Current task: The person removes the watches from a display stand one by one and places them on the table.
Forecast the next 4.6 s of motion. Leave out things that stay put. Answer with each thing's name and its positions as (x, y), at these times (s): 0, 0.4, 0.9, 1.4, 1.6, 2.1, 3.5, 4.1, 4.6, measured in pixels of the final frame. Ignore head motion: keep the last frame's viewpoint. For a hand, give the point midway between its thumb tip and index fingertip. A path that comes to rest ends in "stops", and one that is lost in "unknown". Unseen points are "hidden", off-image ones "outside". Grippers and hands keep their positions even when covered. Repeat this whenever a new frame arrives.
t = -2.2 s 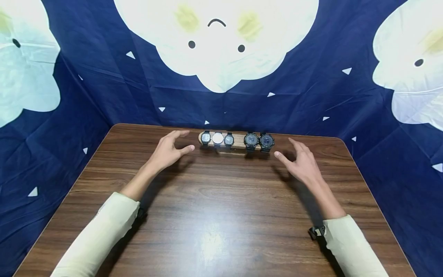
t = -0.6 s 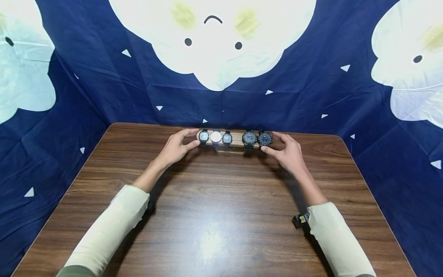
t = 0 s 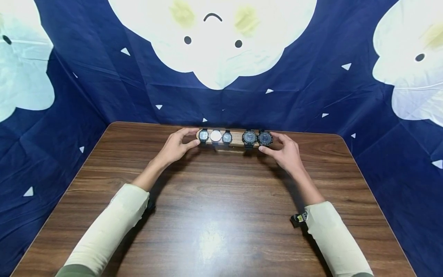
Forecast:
chunky black digital watch: (265, 138) (265, 138) (266, 138) (271, 137) (275, 137) (282, 140) (296, 144) (299, 145) (303, 144)
right hand: (260, 140) (259, 140) (260, 139) (266, 138) (269, 138) (276, 140) (290, 145) (295, 146) (298, 145)

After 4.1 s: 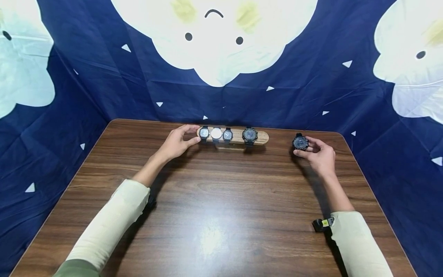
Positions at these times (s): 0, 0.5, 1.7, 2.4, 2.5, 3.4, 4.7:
right hand: (295, 144) (299, 143) (305, 142) (300, 144) (300, 144) (303, 142) (281, 140)

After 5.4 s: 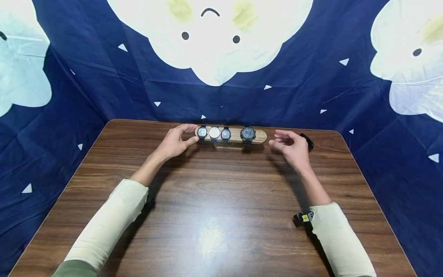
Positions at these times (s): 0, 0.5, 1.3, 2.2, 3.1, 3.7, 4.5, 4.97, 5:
chunky dark green-black digital watch: (248, 134) (248, 134) (248, 134) (248, 134) (248, 134) (252, 134) (264, 135) (269, 136) (269, 136)
right hand: (267, 137) (259, 135) (249, 134) (244, 135) (242, 135) (246, 135) (259, 135) (263, 137) (263, 138)

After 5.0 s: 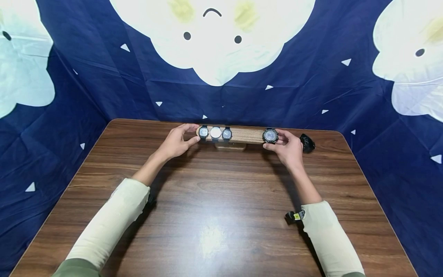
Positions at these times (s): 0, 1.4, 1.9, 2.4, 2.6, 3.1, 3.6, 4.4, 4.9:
chunky dark green-black digital watch: (271, 136) (272, 149) (262, 153) (251, 156) (248, 157) (241, 158) (236, 160) stops
right hand: (265, 138) (268, 151) (259, 156) (248, 158) (244, 159) (238, 160) (232, 162) stops

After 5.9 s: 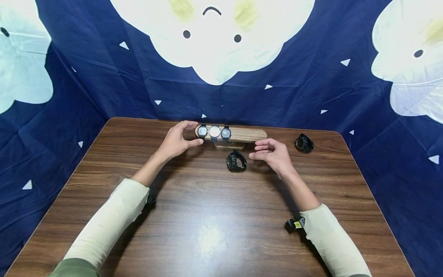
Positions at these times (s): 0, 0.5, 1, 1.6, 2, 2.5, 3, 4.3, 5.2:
slim black analog watch: (202, 132) (202, 132) (202, 132) (202, 132) (202, 132) (202, 132) (202, 131) (195, 129) (191, 131)
left hand: (194, 132) (195, 133) (196, 134) (196, 133) (196, 133) (197, 133) (196, 133) (190, 130) (185, 131)
right hand: (248, 150) (255, 144) (259, 140) (258, 137) stops

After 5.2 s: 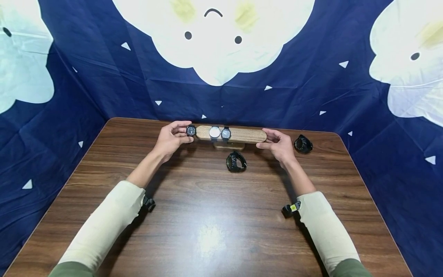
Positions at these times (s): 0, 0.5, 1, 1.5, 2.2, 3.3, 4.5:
slim black analog watch: (191, 131) (191, 133) (192, 134) (195, 138) (200, 146) (214, 159) (227, 172)
left hand: (185, 131) (185, 133) (187, 135) (189, 140) (195, 147) (210, 161) (222, 174)

